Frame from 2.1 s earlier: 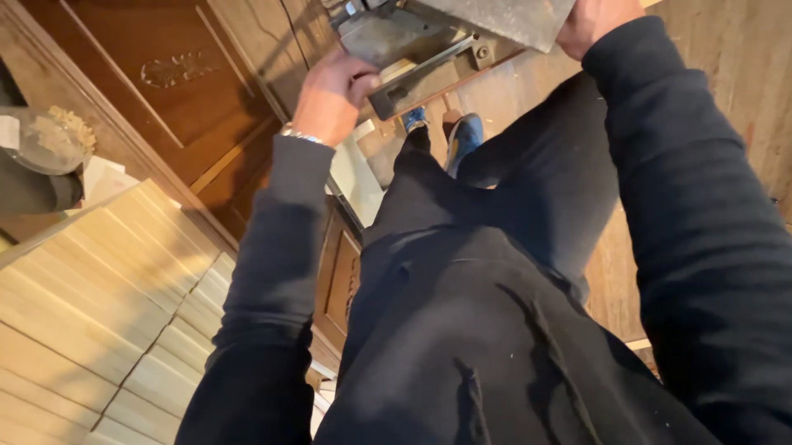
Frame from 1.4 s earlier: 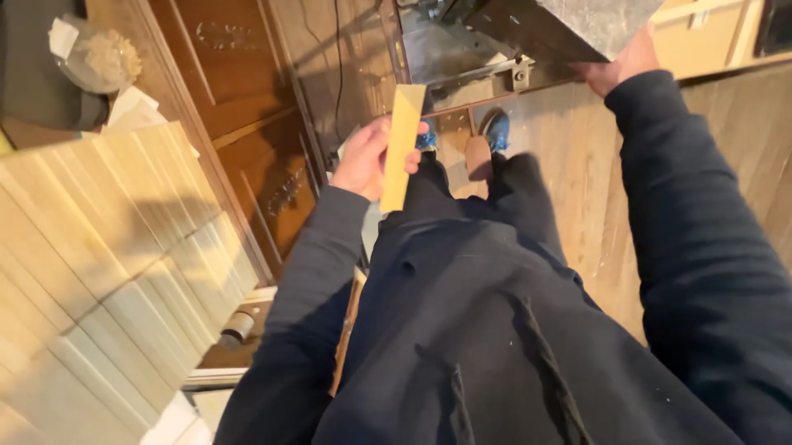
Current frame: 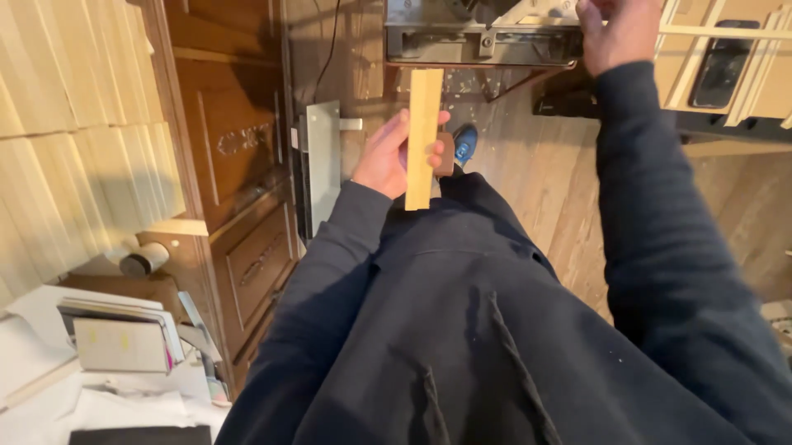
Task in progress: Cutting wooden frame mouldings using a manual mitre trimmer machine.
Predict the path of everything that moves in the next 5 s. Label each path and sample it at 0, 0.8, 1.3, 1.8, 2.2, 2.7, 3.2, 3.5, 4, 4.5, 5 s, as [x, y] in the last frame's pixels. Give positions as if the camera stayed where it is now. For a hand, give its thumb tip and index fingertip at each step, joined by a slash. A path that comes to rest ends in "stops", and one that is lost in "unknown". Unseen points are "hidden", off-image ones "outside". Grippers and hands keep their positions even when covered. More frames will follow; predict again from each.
long thin wooden moulding strip: [724, 32] hidden hidden hidden hidden [630, 14] stops
short mitred wooden moulding piece: [422, 140] [430, 138] [436, 142] [439, 163] [448, 150] [464, 76] outside outside outside outside [645, 10]
pair of short cut wooden mouldings: [424, 140] [435, 137] [442, 138] [441, 158] [442, 147] [460, 101] [541, 99] [719, 45] [664, 13] [663, 38] [673, 20]
left hand: [401, 112]/[430, 106] [417, 104]/[445, 105] [422, 103]/[451, 103] [429, 115]/[453, 122] [443, 104]/[461, 120] [459, 36]/[477, 57] outside [622, 10]/[608, 53] [668, 36]/[647, 49] [613, 39]/[589, 54] [580, 54]/[562, 67]
right hand: [583, 16]/[586, 13] [450, 87]/[445, 87] [455, 86]/[450, 85] [458, 108]/[452, 103] [468, 105]/[463, 85] [449, 143]/[426, 157] [545, 139]/[522, 154] [703, 79]/[668, 119] [675, 71]/[636, 100] [632, 87]/[633, 101] [641, 50]/[662, 54]

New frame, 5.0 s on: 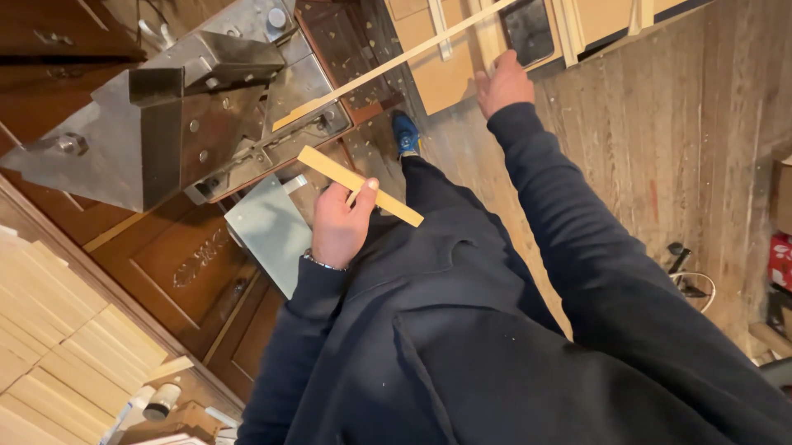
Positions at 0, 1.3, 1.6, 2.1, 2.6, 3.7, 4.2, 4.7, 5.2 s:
short mitred wooden moulding piece: [360, 187] [390, 172] [423, 169] [451, 140] outside [449, 1] [449, 1] [449, 1] hidden
pair of short cut wooden mouldings: [491, 37] [505, 11] [505, 11] [505, 11] [505, 11] [505, 11] [505, 11] [505, 11] hidden
bundle of short wooden mouldings: [641, 16] outside outside outside outside outside outside [621, 130] [729, 310]
bundle of longer wooden mouldings: [568, 31] [568, 31] [568, 31] [568, 31] [568, 31] [568, 31] [595, 2] [554, 101] [588, 240]
left hand: [373, 181]/[371, 189] [402, 175]/[398, 183] [432, 168]/[420, 176] [458, 133]/[449, 142] [457, 139]/[455, 150] [470, 125]/[469, 143] [469, 146]/[466, 159] [489, 220]/[494, 210] [646, 292]/[645, 278]
right hand: [481, 72]/[504, 64] outside outside [475, 175]/[463, 171] [459, 40]/[471, 35] [662, 18]/[687, 1] [609, 39]/[642, 17] [569, 154]/[566, 150] [652, 316]/[637, 298]

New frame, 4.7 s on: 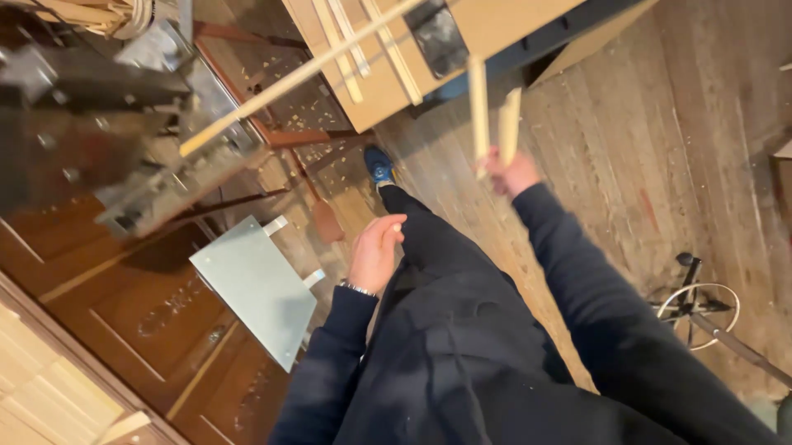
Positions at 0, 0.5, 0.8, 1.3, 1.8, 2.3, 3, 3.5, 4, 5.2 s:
bundle of short wooden mouldings: [509, 130] [681, 301] outside outside outside outside hidden hidden hidden hidden
bundle of longer wooden mouldings: [478, 114] [553, 246] [638, 255] [718, 239] outside outside outside outside outside outside
left hand: [393, 224]/[400, 215] [562, 280]/[564, 267] [650, 284]/[652, 274] [730, 257]/[733, 257] outside outside outside outside outside outside
right hand: [483, 158]/[483, 156] [572, 304]/[561, 288] [691, 319]/[675, 306] outside outside outside outside outside outside outside

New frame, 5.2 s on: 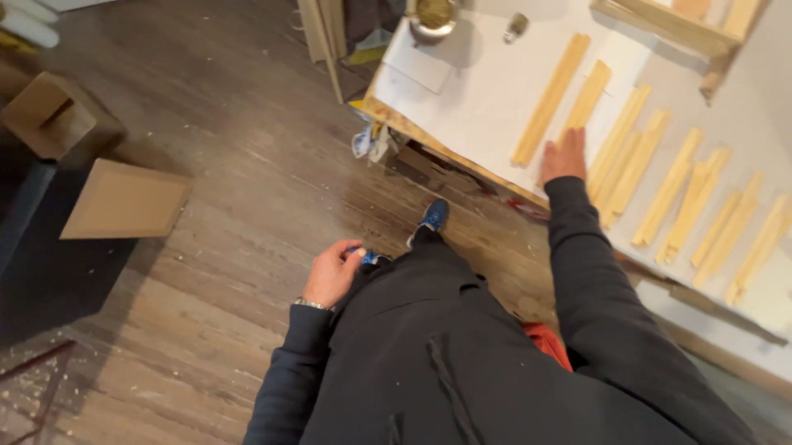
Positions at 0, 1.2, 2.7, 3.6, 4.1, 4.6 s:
left hand: [362, 251]/[357, 242] [152, 433]/[156, 424] outside outside outside outside
right hand: [549, 144]/[574, 128] [387, 343]/[377, 333] outside outside outside outside

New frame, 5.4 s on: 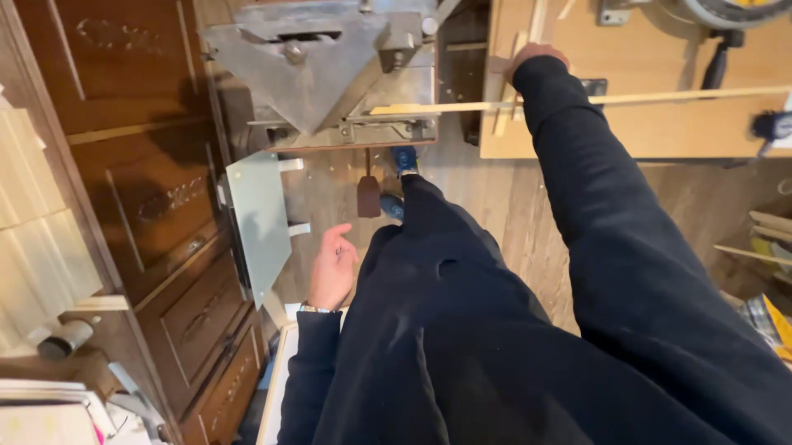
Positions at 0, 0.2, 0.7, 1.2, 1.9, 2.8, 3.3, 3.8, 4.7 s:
long thin wooden moulding strip: [600, 99] [600, 99] [600, 99] [600, 99] [600, 99] [528, 112] [538, 107] [535, 107] [518, 148]
short mitred wooden moulding piece: [509, 84] [512, 89] [474, 118] [419, 192] [420, 194] [387, 203] [398, 139] [378, 147] [339, 220]
left hand: [344, 252]/[347, 229] [349, 251]/[356, 233] [407, 186]/[405, 168] [409, 183]/[412, 177] [404, 205]/[401, 197] [389, 207]/[387, 196] [425, 136]/[424, 123] [404, 132]/[400, 116] [376, 196]/[377, 178]
right hand: [508, 71]/[526, 65] [511, 78]/[526, 79] [475, 137]/[472, 137] [441, 181]/[438, 173] [444, 184]/[436, 169] [473, 126]/[477, 109] [484, 119]/[487, 116] [534, 113]/[536, 110] [498, 159]/[504, 154]

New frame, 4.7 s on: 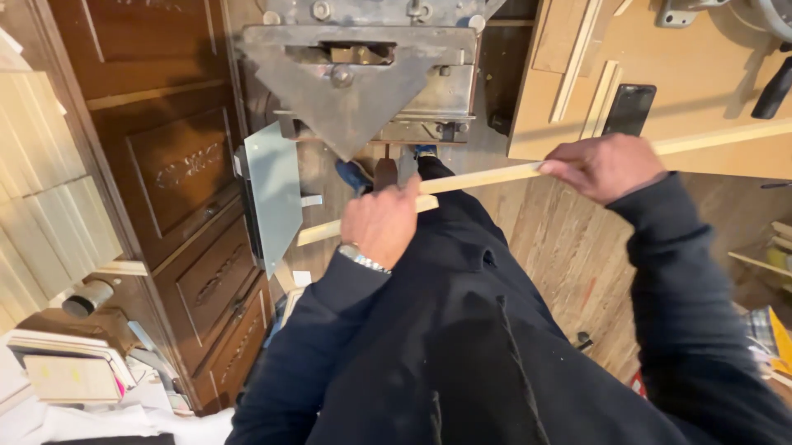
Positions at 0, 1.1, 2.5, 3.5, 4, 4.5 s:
long thin wooden moulding strip: [569, 163] [423, 133] [455, 136] [409, 135] [412, 134] [431, 136]
short mitred wooden moulding piece: [369, 220] [173, 158] [265, 155] [261, 115] [263, 114] [279, 113]
left hand: [409, 198]/[411, 178] [206, 121]/[202, 111] [256, 181]/[256, 176] [271, 127]/[263, 122] [256, 124]/[261, 109] [259, 124]/[266, 105]
right hand: [544, 170]/[550, 162] [443, 124]/[439, 115] [417, 133]/[422, 125] [415, 129]/[426, 121] [417, 127]/[431, 121] [389, 161]/[410, 120]

